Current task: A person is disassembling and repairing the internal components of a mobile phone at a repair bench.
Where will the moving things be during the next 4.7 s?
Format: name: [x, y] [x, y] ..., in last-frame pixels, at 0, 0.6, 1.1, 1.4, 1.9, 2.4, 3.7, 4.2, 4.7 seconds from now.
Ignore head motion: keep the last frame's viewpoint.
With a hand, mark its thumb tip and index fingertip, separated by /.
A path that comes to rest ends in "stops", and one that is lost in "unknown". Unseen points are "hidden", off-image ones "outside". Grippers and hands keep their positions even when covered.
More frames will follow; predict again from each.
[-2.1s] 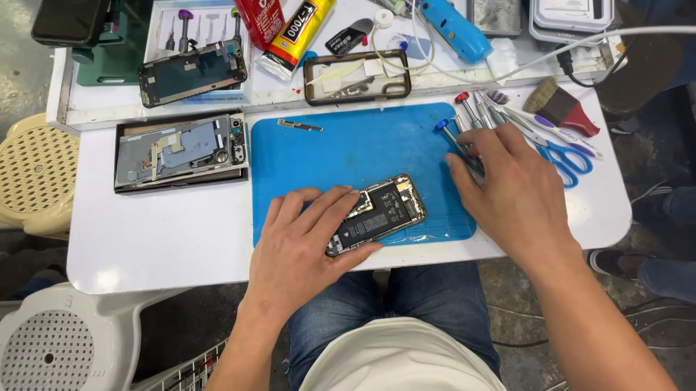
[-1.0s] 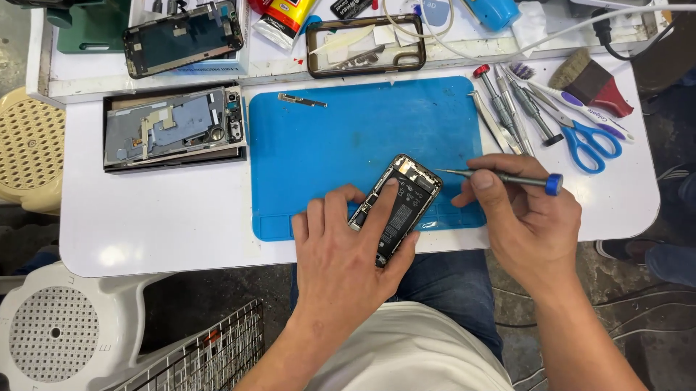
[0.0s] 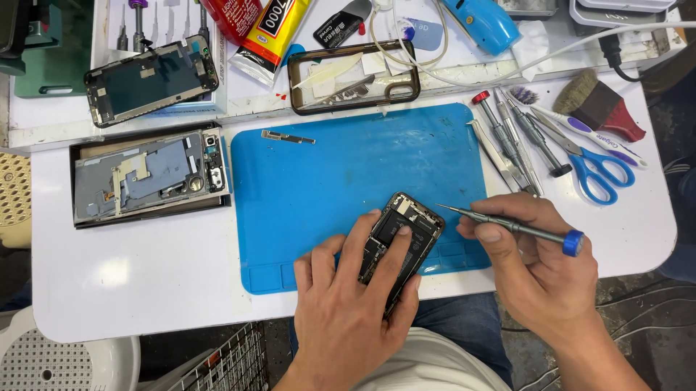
opened phone with exposed battery: [396, 253] [399, 244] [398, 242] [399, 242] [407, 251] [413, 301] [468, 352] [472, 368] [465, 359]
blue-capped precision screwdriver: [513, 225] [509, 239] [487, 266] [481, 280] [595, 228] [503, 301] [526, 249] [522, 254] [515, 249]
left hand: [417, 276]/[407, 231] [417, 275]/[413, 232] [415, 271]/[412, 235] [416, 272]/[414, 234] [424, 281]/[409, 237] [426, 324]/[377, 268] outside/[426, 371] outside/[433, 388] outside/[430, 375]
right hand: [484, 229]/[482, 208] [488, 241]/[478, 216] [454, 259]/[451, 231] [443, 267]/[442, 238] [573, 226]/[544, 222] [452, 313]/[456, 256] [488, 253]/[460, 233] [493, 258]/[453, 234] [488, 253]/[448, 233]

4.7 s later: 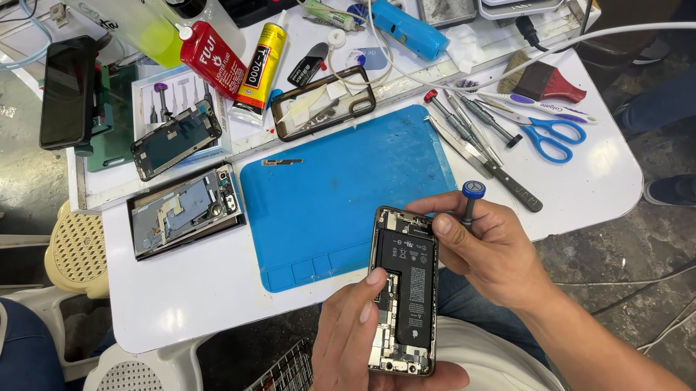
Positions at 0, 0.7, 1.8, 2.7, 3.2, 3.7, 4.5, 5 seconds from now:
opened phone with exposed battery: [402, 291] [401, 265] [366, 235] [359, 219] [364, 229] stops
blue-capped precision screwdriver: [469, 214] [483, 211] [483, 152] [479, 132] stops
black-handled pry knife: [499, 173] [499, 173] [499, 173] [499, 173] [499, 173] [499, 173] [499, 173] [525, 184]
left hand: [464, 373]/[372, 302] [429, 333]/[352, 263] [385, 256]/[351, 205] [376, 245]/[369, 193] [584, 346]/[541, 383] [447, 385]/outside [368, 254]/[342, 211] [366, 255]/[347, 211]
right hand: [440, 219]/[411, 211] [441, 219]/[427, 193] [491, 158]/[470, 147] [495, 127]/[494, 120] [500, 121]/[496, 113] [552, 114]/[541, 104] [480, 148]/[495, 146] [533, 208]/[512, 182]

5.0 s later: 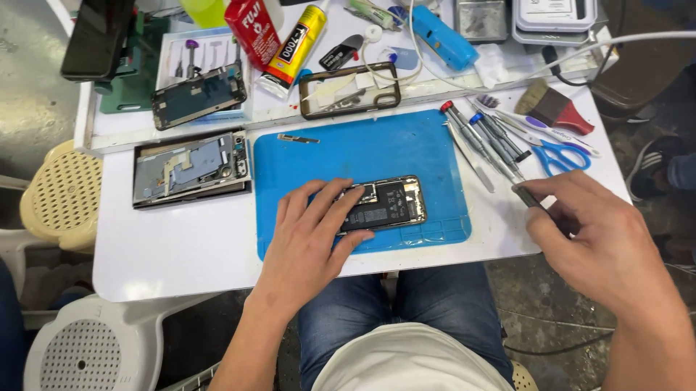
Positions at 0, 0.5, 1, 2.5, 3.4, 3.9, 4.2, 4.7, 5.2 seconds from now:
black-handled pry knife: [529, 198] [463, 202] [455, 201] [443, 194] [439, 194] [432, 195] [441, 190] stops
right hand: [536, 215]/[520, 190] [457, 215]/[432, 186] [444, 212]/[426, 193] [451, 207]/[420, 186] [444, 208]/[421, 188] [438, 203]/[417, 183] [444, 210]/[422, 188] [446, 206]/[417, 187] [451, 210]/[422, 188]

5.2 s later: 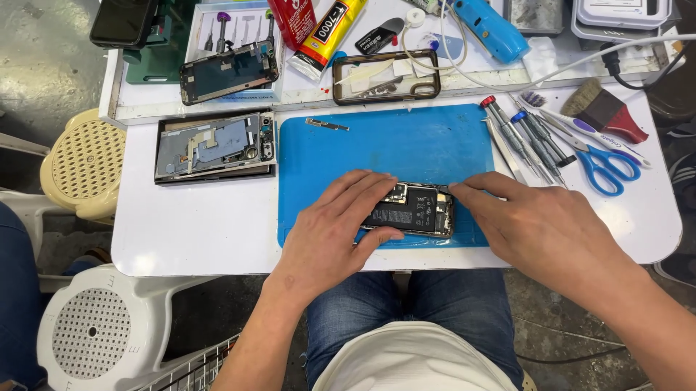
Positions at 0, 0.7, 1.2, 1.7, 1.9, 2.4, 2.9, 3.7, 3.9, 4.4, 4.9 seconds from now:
black-handled pry knife: [484, 194] [484, 196] [485, 197] [483, 196] [478, 196] [482, 197] [485, 198] [484, 198] [479, 196] [472, 196] [461, 193]
right hand: [488, 213]/[458, 188] [489, 211]/[457, 187] [486, 213]/[455, 189] [488, 211]/[454, 188] [486, 210]/[451, 185] [487, 212]/[453, 188] [488, 215]/[454, 191] [490, 211]/[453, 188] [488, 210]/[452, 186] [484, 210]/[447, 185] [470, 204]/[435, 182]

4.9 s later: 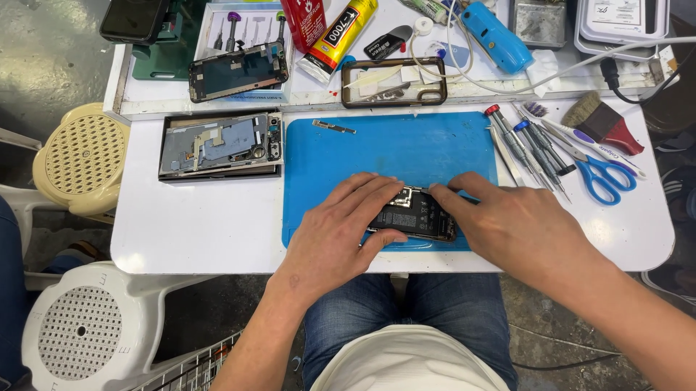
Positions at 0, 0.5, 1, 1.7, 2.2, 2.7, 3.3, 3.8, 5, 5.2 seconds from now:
black-handled pry knife: [465, 197] [478, 196] [510, 211] [465, 308] [486, 198] [483, 198] [469, 197] [457, 196] [438, 194] [435, 194]
left hand: [407, 236]/[401, 184] [437, 195]/[439, 179] [436, 169]/[430, 174] [412, 307]/[400, 300] [281, 328]/[277, 320] [385, 244]/[368, 197] [389, 236]/[368, 187] stops
right hand: [474, 208]/[441, 186] [466, 201]/[448, 189] [485, 206]/[470, 185] [443, 310]/[423, 296] [474, 213]/[454, 197] [477, 214]/[453, 193] [480, 209]/[444, 189] [476, 209]/[434, 185] [453, 205]/[420, 185] [449, 203]/[415, 184]

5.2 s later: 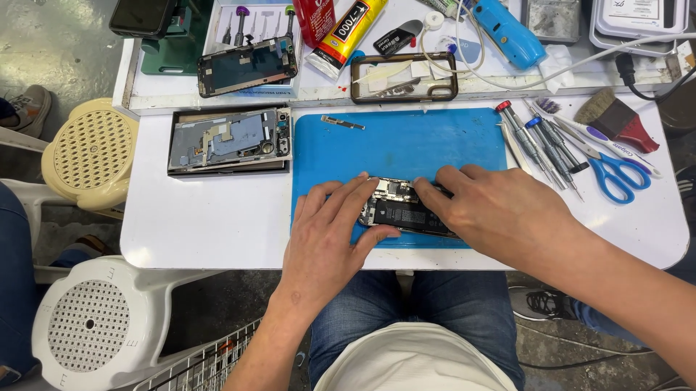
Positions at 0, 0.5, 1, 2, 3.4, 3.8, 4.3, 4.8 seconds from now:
opened phone with exposed battery: [410, 206] [415, 207] [420, 208] stops
black-handled pry knife: [445, 191] [468, 182] [514, 225] [477, 191] [472, 195] [475, 200] [494, 196] [522, 198]
left hand: [399, 234]/[376, 181] [398, 228]/[377, 176] [406, 253]/[397, 255] [389, 288]/[384, 262] [437, 236]/[426, 181] [422, 202]/[424, 170] [432, 175]/[426, 175] [414, 147]/[409, 153]
right hand: [460, 200]/[425, 181] [448, 186]/[424, 173] [479, 227]/[461, 218] [454, 207]/[444, 188] [454, 197]/[444, 182] [455, 197]/[444, 182] [470, 189]/[459, 177] [492, 190]/[482, 180]

